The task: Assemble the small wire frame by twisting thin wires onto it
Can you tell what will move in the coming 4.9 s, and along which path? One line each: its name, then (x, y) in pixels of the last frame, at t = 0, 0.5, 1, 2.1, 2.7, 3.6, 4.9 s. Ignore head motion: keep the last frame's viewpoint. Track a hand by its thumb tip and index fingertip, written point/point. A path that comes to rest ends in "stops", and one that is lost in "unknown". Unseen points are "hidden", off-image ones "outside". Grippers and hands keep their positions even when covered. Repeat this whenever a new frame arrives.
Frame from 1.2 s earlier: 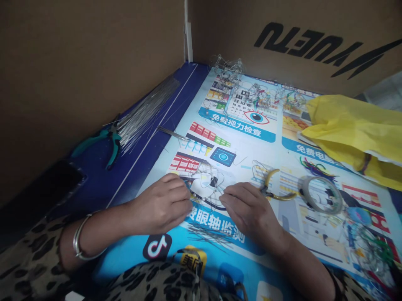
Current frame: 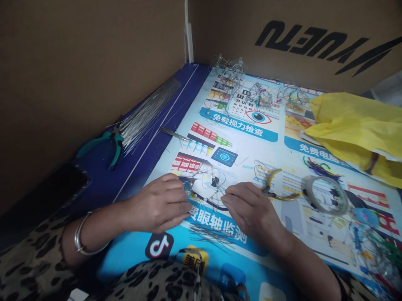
left hand: (187, 214)/(193, 209) (187, 213)/(196, 208) (187, 213)/(196, 208) (188, 211)/(197, 206) (188, 211)/(198, 206) (187, 212)/(196, 207) (186, 204)/(186, 203)

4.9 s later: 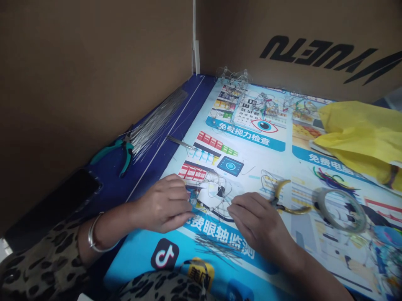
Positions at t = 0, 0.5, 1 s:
left hand: (192, 213)/(192, 213) (187, 190)/(192, 190) (187, 188)/(193, 189)

